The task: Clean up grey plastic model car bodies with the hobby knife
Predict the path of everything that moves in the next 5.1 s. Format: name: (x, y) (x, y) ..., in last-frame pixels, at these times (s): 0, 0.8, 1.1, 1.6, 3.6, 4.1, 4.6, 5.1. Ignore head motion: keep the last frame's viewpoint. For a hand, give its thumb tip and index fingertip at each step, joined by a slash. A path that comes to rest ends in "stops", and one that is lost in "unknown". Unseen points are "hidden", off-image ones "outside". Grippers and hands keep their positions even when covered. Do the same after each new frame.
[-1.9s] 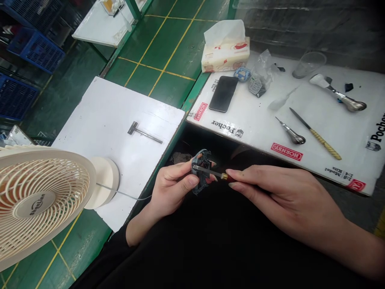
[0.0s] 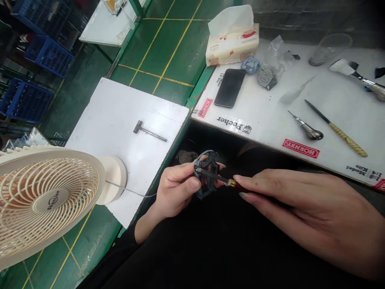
grey plastic model car body: (206, 173) (207, 174) (207, 174) (207, 175) (184, 172) (186, 173) (188, 173) (191, 172)
hobby knife with dark red wooden handle: (238, 185) (239, 189) (238, 189) (238, 190) (218, 179) (218, 180) (220, 179) (223, 178)
left hand: (199, 180)/(213, 168) (201, 184)/(216, 170) (201, 186)/(215, 172) (202, 187)/(215, 173) (198, 187)/(181, 154) (199, 188)/(183, 155) (202, 187)/(186, 155) (202, 184)/(186, 154)
right hand: (248, 191)/(230, 185) (246, 192)/(230, 190) (246, 193)/(233, 194) (243, 193)/(231, 192) (239, 200)/(216, 190) (240, 199)/(216, 179) unknown

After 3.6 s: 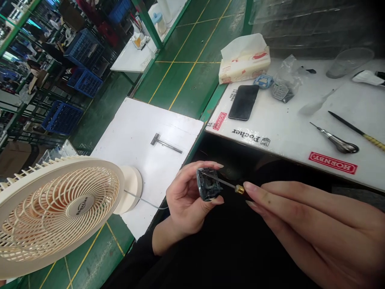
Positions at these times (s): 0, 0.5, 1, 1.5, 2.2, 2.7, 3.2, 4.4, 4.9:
grey plastic model car body: (208, 184) (210, 185) (212, 185) (214, 185) (228, 173) (252, 186) (260, 190) (254, 195) (252, 194)
hobby knife with dark red wooden handle: (246, 193) (249, 193) (251, 192) (253, 191) (289, 131) (300, 132) stops
left hand: (223, 200)/(205, 166) (224, 201)/(206, 167) (227, 201)/(210, 167) (226, 198)/(209, 166) (228, 160)/(229, 158) (264, 187)/(251, 170) (268, 197)/(260, 173) (268, 190)/(251, 183) (263, 184)/(249, 182)
right hand: (268, 219)/(243, 204) (270, 217)/(246, 192) unknown

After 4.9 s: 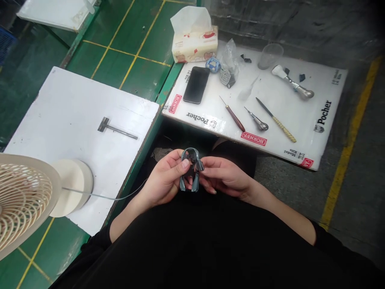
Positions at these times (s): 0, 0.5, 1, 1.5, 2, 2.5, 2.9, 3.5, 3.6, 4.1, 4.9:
grey plastic model car body: (191, 169) (194, 172) (196, 179) (193, 165) (194, 175) (194, 174) (194, 174) (192, 169) (193, 169) (193, 170) (190, 169)
left hand: (194, 159)/(190, 160) (199, 184)/(188, 175) (196, 191)/(189, 196) (199, 182)/(190, 164) (197, 171)/(192, 164) (195, 165)/(195, 162) (199, 176)/(192, 165) (197, 169)/(190, 161) (196, 165)/(190, 161) (196, 165)/(193, 161) (193, 178)/(182, 169)
right hand: (200, 168)/(197, 174) (198, 178)/(203, 170) (199, 195)/(205, 181) (203, 175)/(198, 160) (199, 169)/(198, 166) (196, 178)/(195, 163) (197, 169)/(204, 173) (197, 173)/(204, 171) (196, 170)/(203, 170) (198, 164)/(200, 163) (198, 174)/(196, 174)

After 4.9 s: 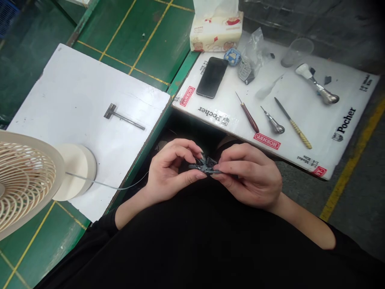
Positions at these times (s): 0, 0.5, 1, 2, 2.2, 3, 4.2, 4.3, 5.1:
grey plastic model car body: (205, 167) (209, 164) (211, 165) (207, 152) (208, 159) (212, 182) (208, 180) stops
left hand: (206, 177)/(196, 166) (203, 163)/(201, 155) (208, 162)/(202, 158) (203, 160)/(200, 149) (203, 172)/(200, 155) (197, 195)/(190, 185) (200, 190)/(192, 177) (200, 192)/(194, 178) (197, 197)/(196, 169)
right hand: (213, 173)/(213, 173) (217, 149)/(219, 157) (216, 145)/(218, 154) (219, 147)/(221, 156) (220, 160)/(222, 162) (218, 199)/(226, 207) (224, 191)/(222, 200) (225, 192)/(223, 202) (220, 193)/(220, 203)

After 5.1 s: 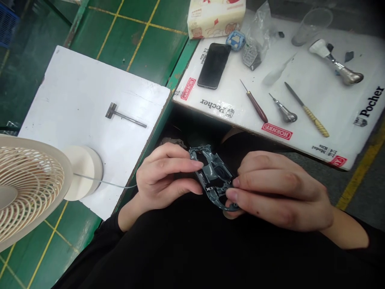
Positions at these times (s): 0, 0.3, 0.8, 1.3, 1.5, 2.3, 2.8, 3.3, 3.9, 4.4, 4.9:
grey plastic model car body: (214, 177) (212, 178) (212, 181) (211, 183) (211, 182) (213, 188) (213, 189) (212, 191) (211, 188) stops
left hand: (203, 194)/(200, 165) (203, 196)/(199, 173) (204, 195)/(200, 175) (205, 200)/(196, 181) (206, 200)/(195, 182) (205, 208)/(187, 193) (202, 209)/(192, 196) (201, 212)/(194, 195) (194, 203)/(192, 182) (191, 197)/(191, 184) (192, 195)/(190, 182)
right hand: (228, 189)/(229, 200) (228, 191)/(229, 200) (228, 191)/(230, 205) (228, 195)/(229, 205) (225, 194)/(228, 205) (243, 197)/(224, 217) (239, 192)/(221, 214) (247, 194)/(232, 216) (233, 192)/(228, 216) (239, 187)/(230, 223) (230, 196)/(223, 218)

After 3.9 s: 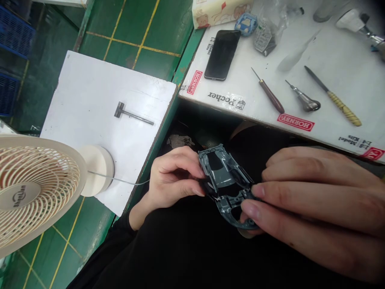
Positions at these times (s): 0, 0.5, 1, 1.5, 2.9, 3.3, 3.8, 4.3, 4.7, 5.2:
grey plastic model car body: (226, 185) (225, 183) (226, 183) (225, 184) (224, 181) (211, 147) (223, 143) (219, 134) (215, 133) (212, 135)
left hand: (207, 200)/(203, 178) (204, 194)/(203, 181) (205, 192)/(202, 179) (204, 191)/(201, 179) (219, 218)/(239, 169) (227, 161)/(215, 139) (219, 135)/(230, 135) (213, 137)/(225, 123) (206, 137)/(228, 116) (205, 138)/(221, 119)
right hand: (255, 188)/(249, 216) (261, 183)/(253, 224) (249, 193)/(244, 218) (249, 194)/(242, 233) (238, 177)/(229, 173) (236, 147)/(225, 128) (237, 121)/(224, 117) (276, 93)/(267, 100) (299, 99)/(294, 101) (299, 102)/(296, 100)

